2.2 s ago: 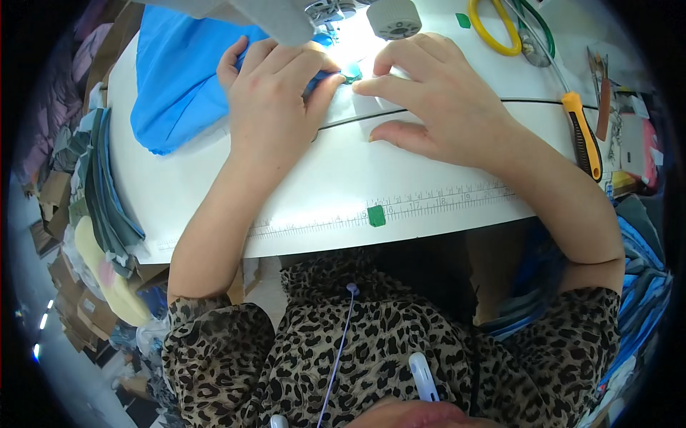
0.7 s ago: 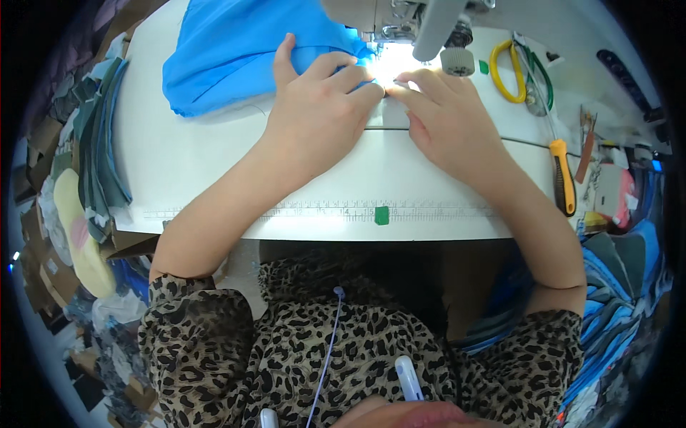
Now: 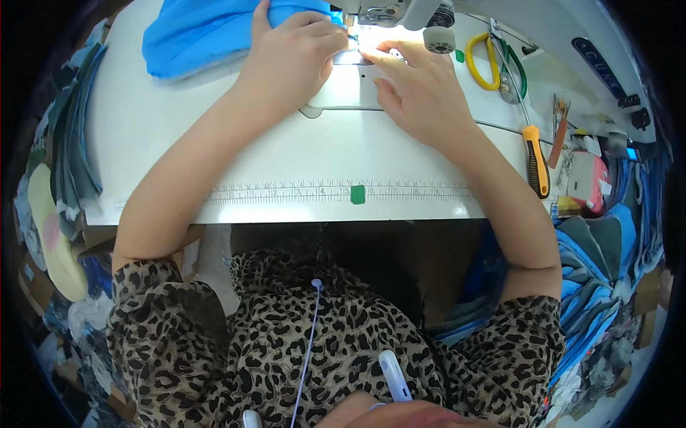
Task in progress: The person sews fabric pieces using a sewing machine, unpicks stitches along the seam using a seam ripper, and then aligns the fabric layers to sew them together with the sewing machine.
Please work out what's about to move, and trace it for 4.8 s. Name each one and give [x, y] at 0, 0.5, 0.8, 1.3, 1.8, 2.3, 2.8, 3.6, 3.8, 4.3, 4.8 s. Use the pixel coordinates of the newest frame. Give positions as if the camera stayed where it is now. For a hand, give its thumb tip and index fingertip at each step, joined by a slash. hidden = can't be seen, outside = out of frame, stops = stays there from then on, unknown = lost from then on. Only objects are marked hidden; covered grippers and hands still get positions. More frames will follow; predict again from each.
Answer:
blue and green fabric bag piece with mesh pockets: [214, 30] [217, 31] [219, 21] [222, 35] [251, 68] [251, 68] [251, 68] [228, 74] [262, 84] [242, 104] [244, 117]
left hand: [322, 50]/[340, 45] [326, 50]/[338, 43] [330, 42]/[347, 39] [292, 75]/[295, 46] [229, 208]/[207, 170] outside outside [123, 70]/[127, 60] [237, 96]/[216, 44] [202, 145]/[178, 102] [155, 147]/[127, 135]
right hand: [387, 81]/[370, 57] [387, 79]/[374, 58] [390, 75]/[375, 55] [400, 80]/[389, 67] [373, 121]/[364, 106] [385, 114]/[376, 103] [383, 113]/[374, 98] [285, 25]/[273, 19] [398, 29]/[391, 4] [423, 118]/[429, 97] [317, 169]/[307, 121]

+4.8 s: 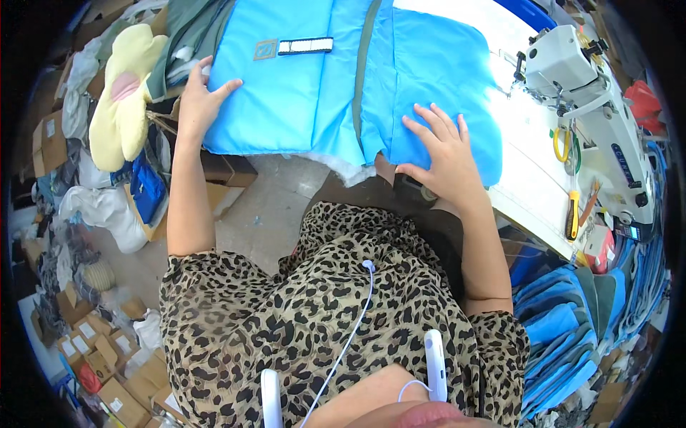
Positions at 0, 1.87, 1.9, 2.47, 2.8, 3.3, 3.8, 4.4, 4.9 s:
blue and green fabric bag piece with mesh pockets: [348, 91] [361, 104] [359, 99] [355, 111] [365, 104] [353, 111] [410, 142] [376, 141] [379, 157]
left hand: [239, 84]/[210, 61] [494, 51]/[495, 41] [498, 64]/[504, 54] [320, 102]/[313, 81] [305, 48]/[304, 40] [272, 32]/[264, 37] [269, 100]/[298, 91] [236, 100]/[180, 63] [196, 56]/[192, 17]
right hand: [403, 163]/[411, 118] [417, 181]/[410, 145] [420, 188]/[415, 151] [395, 175]/[393, 142] [421, 195]/[434, 182] [414, 182]/[413, 167] [540, 148]/[524, 139] [542, 168]/[552, 164] [558, 177]/[583, 166]

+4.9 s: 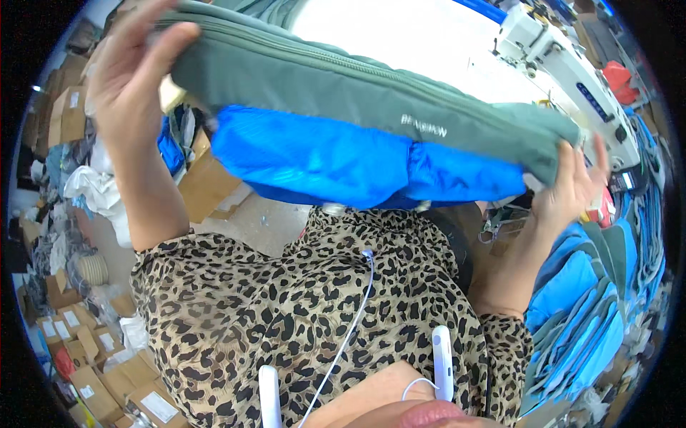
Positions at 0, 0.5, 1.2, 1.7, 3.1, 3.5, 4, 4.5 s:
blue and green fabric bag piece with mesh pockets: [370, 123] [403, 117] [413, 107] [396, 129] [415, 131] [409, 131] [417, 130] [408, 129]
left hand: [174, 33]/outside [220, 65]/[245, 29] [260, 2]/[255, 7] [166, 1]/outside [422, 85]/[421, 82] [409, 69]/[414, 62] [412, 83]/[415, 82] [371, 34]/[371, 21]
right hand: [561, 142]/[585, 130] [563, 162]/[565, 140] [558, 140]/[562, 134] [583, 195]/[578, 178] [505, 100]/[507, 100] stops

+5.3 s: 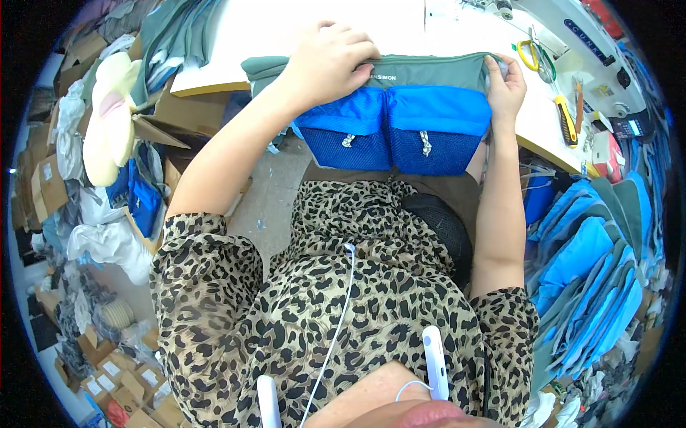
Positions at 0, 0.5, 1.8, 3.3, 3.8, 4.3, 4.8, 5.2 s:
blue and green fabric bag piece with mesh pockets: [386, 107] [388, 105] [337, 166] [300, 69] [334, 53] [317, 90] [301, 92] [120, 80]
left hand: [368, 63]/[373, 55] [366, 50]/[366, 45] [265, 140]/[263, 133] outside [222, 95]/[227, 94] [242, 108]/[278, 95] [253, 71]/[262, 63] [76, 68]/[84, 48]
right hand: [486, 55]/[489, 53] [486, 55]/[488, 52] [408, 153]/[428, 139] [354, 45]/[355, 28] [397, 34]/[389, 25] [498, 66]/[412, 21] [409, 417]/[234, 280] [476, 177]/[399, 114]

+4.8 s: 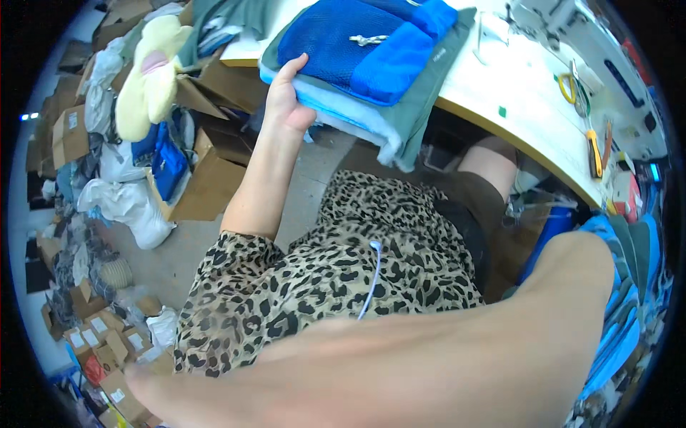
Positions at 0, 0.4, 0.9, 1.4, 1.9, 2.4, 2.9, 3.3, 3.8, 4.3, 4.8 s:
blue and green fabric bag piece with mesh pockets: [364, 64] [177, 26] outside outside stops
light blue and green layered fabric piece: hidden hidden hidden [610, 358] [618, 355] [637, 226] outside [373, 54] [365, 60] [385, 67] [451, 53]
left hand: [307, 51]/[316, 47] [133, 8]/outside [227, 29]/[214, 32] [239, 34]/[222, 30] [251, 34]/[235, 26] [396, 81]/[393, 20] [285, 20]/[296, 3] [349, 114]/[360, 96] [306, 91]/[292, 74] [405, 45]/[388, 8] [466, 31]/[468, 5]
right hand: [502, 375]/[286, 171] [527, 158]/[454, 101] [603, 245]/[595, 230] [607, 378]/[612, 377] [603, 375]/[604, 374] unknown

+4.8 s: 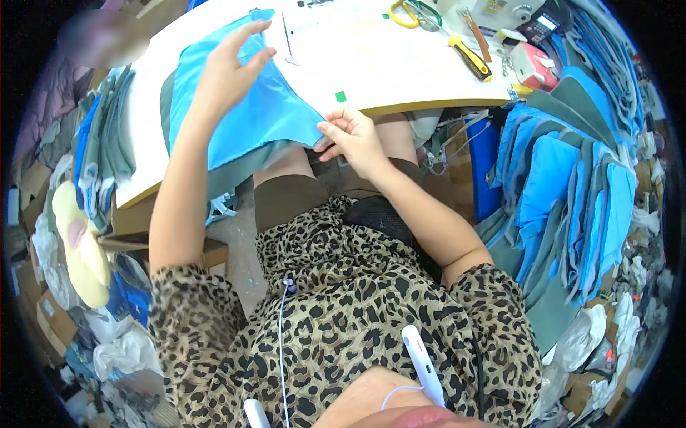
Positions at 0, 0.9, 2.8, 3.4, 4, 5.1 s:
light blue and green layered fabric piece: [244, 107] [232, 118] [236, 124] [233, 122] [241, 124] [235, 106]
orange-brown seam ripper: [479, 40] [486, 35] [355, 146] [354, 147] [359, 138] [392, 92]
left hand: [272, 54]/[262, 27] outside [313, 154]/[316, 152] [313, 153]/[318, 158] [330, 150]/[332, 150] [343, 84]/[342, 80]
right hand: [324, 124]/[323, 121] [484, 41]/[489, 37] [363, 149]/[358, 145] [360, 150]/[358, 146] [348, 146]/[349, 144] [379, 99]/[380, 88]

